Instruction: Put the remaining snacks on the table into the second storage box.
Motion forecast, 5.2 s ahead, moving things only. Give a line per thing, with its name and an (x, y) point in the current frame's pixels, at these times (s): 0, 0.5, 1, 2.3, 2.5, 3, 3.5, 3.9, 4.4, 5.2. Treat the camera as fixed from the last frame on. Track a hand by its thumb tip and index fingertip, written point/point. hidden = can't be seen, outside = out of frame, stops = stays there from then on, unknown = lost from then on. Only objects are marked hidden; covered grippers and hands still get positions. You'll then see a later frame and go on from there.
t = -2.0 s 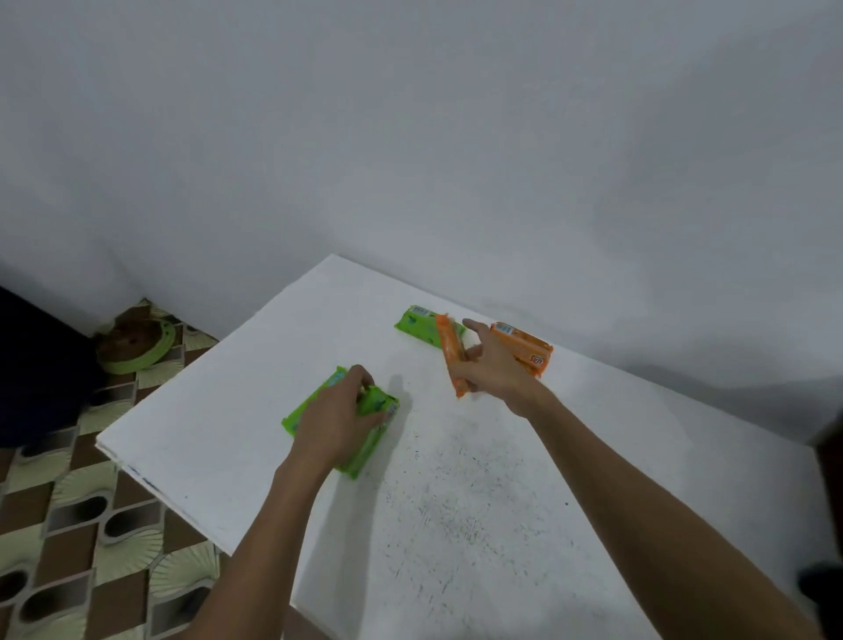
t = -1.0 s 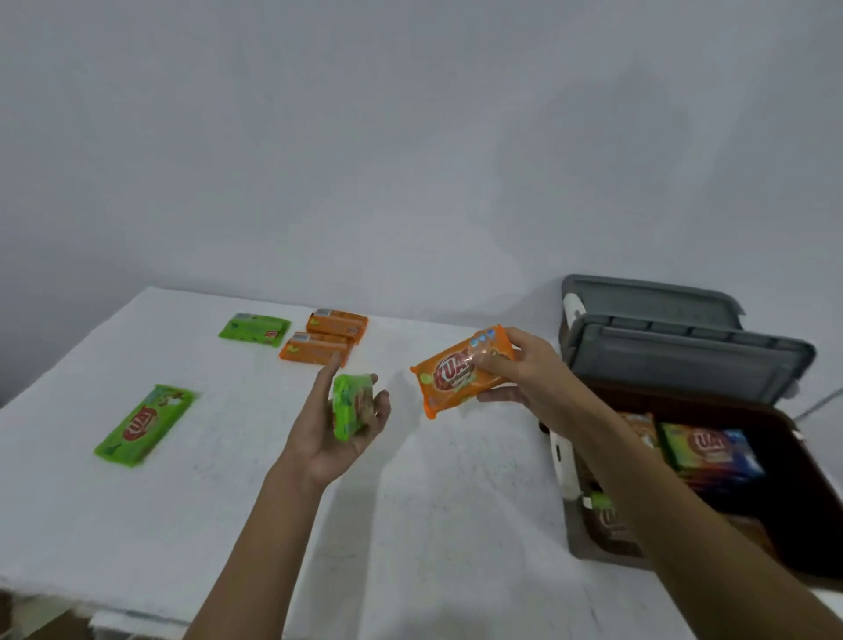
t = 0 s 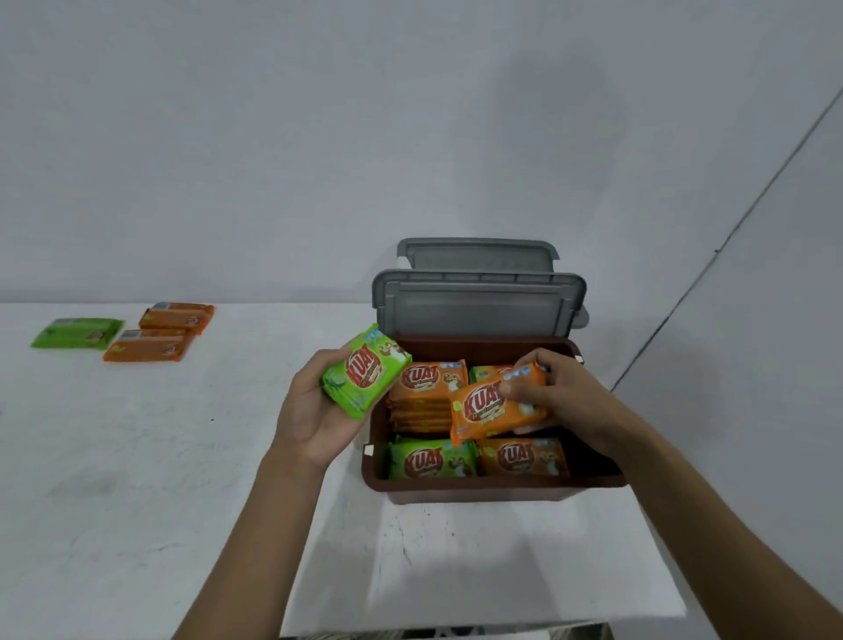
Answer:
green snack packet: (366, 372) (395, 380) (399, 384) (437, 442) (427, 455) stops
orange snack packet: (499, 402) (523, 440) (520, 455) stops
green snack packet: outside outside outside outside outside outside outside outside outside (43, 402)
left hand: (360, 346)/(381, 336) (392, 369)/(396, 337) (399, 371)/(405, 341) (391, 373)/(381, 343) (390, 373)/(382, 342) (384, 373)/(374, 350) (165, 385)/(165, 365) outside outside (0, 388)/outside
right hand: (497, 390)/(509, 377) (524, 421)/(525, 409) (523, 439)/(521, 420) (436, 429)/(433, 415) (431, 445)/(429, 425) (423, 405)/(431, 397) (238, 331)/(252, 323) (106, 343)/(104, 323) (116, 365)/(113, 336) (156, 333)/(156, 320)

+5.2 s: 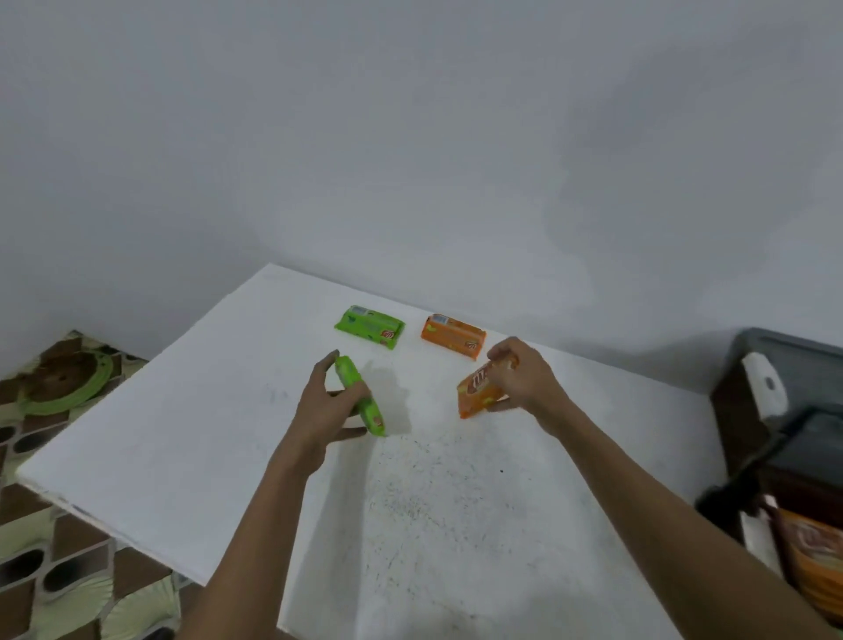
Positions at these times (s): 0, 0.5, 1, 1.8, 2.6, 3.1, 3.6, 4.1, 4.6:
green snack packet: (360, 395) (506, 412) (710, 457) (832, 517) (842, 529) outside outside outside outside
orange snack packet: (483, 387) (671, 434) outside outside outside outside stops
left hand: (365, 388)/(344, 352) (513, 402)/(528, 390) (746, 455)/(741, 434) outside outside outside outside outside (798, 509)/(787, 475)
right hand: (489, 370)/(487, 354) (664, 416)/(671, 381) outside outside outside outside outside outside outside

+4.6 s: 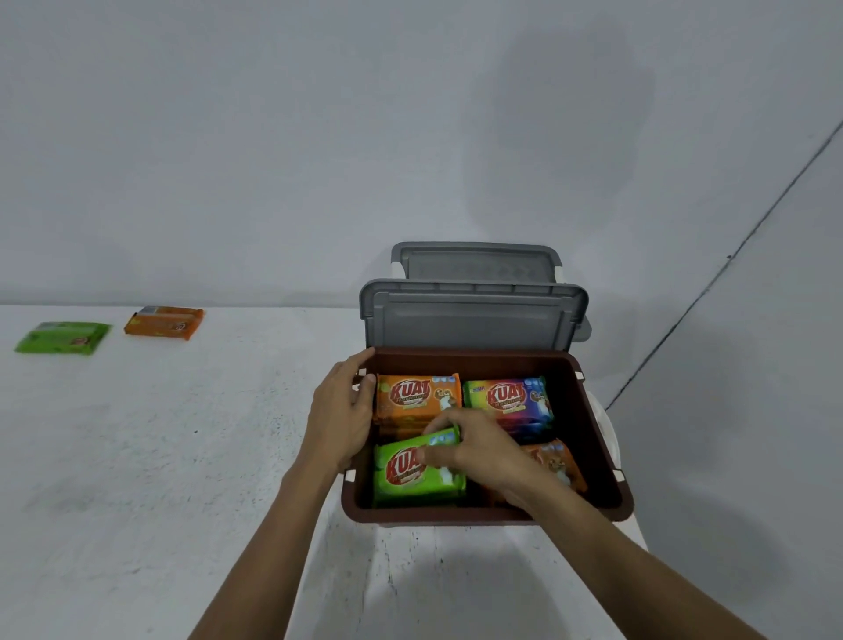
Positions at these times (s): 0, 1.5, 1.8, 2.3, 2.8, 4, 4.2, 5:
green snack packet: (63, 338) (63, 338) (64, 337) (76, 334) (70, 340) (321, 353) (369, 363) (404, 387)
orange snack packet: (165, 322) (165, 322) (150, 320) (156, 326) (165, 332) (423, 385) (478, 413) (526, 465)
left hand: (368, 370)/(371, 348) (93, 363)/(97, 349) (64, 345)/(63, 328) (91, 339)/(69, 322) (63, 340)/(60, 325) (308, 336)/(324, 340) (361, 346)/(369, 348) (404, 369)/(391, 351)
right hand: (415, 454)/(422, 436) (142, 337)/(164, 324) (132, 328)/(153, 311) (145, 338)/(142, 301) (158, 310)/(156, 295) (429, 376)/(431, 354) (483, 401)/(485, 381) (524, 442)/(539, 417)

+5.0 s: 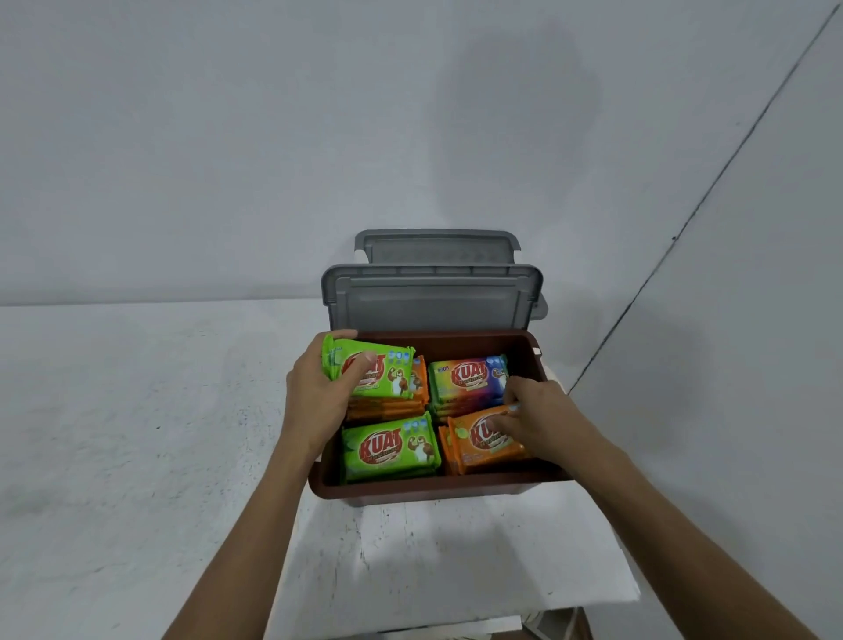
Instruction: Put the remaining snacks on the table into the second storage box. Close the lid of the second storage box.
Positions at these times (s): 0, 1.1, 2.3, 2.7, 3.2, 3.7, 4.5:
green snack packet: (369, 368) (391, 382) (386, 441) (386, 441) (386, 441) (386, 441) hidden
gray storage box lid: (432, 297) (432, 297) (432, 297) (432, 297) (431, 291) (446, 272) (441, 402)
left hand: (367, 349)/(355, 333) (324, 331)/(345, 346) (332, 350)/(323, 335) (322, 283)/(310, 294) (334, 259)/(327, 299) (213, 204)/(283, 260) (335, 365)/(331, 344)
right hand: (485, 414)/(500, 391) (404, 371)/(412, 364) (410, 363)/(414, 358) (505, 256)/(512, 268) (527, 240)/(528, 253) (618, 180)/(569, 245) (519, 360)/(548, 360)

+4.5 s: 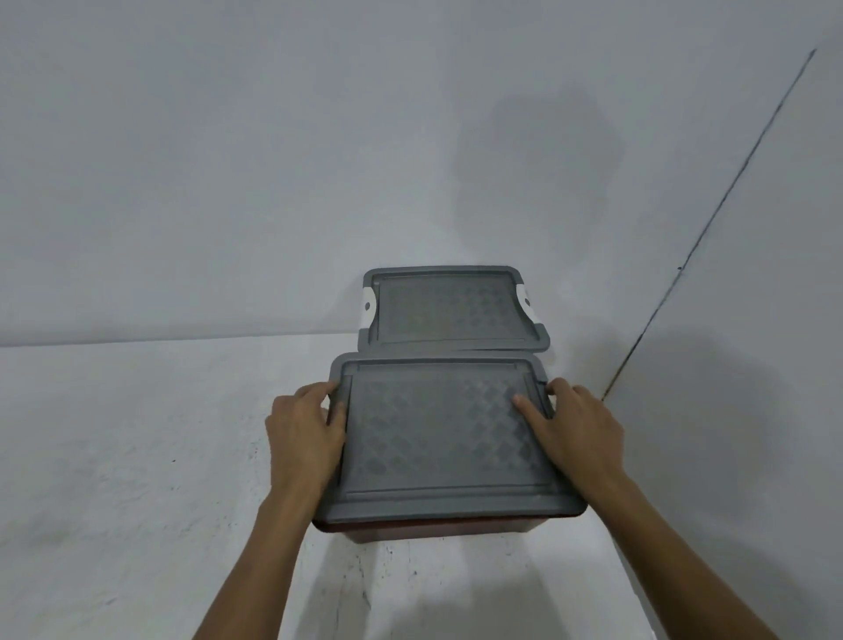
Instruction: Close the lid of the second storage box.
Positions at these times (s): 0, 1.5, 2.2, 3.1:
gray storage box lid: (447, 435) (443, 443) (448, 440) (476, 431)
brown storage box: (448, 475) (448, 475) (448, 479) (480, 464)
left hand: (339, 399)/(336, 379) (327, 418)/(327, 416) (336, 411)/(335, 408) (365, 403)/(364, 407)
right hand: (519, 393)/(551, 392) (553, 412)/(550, 401) (546, 414)/(548, 398) (566, 402)/(570, 391)

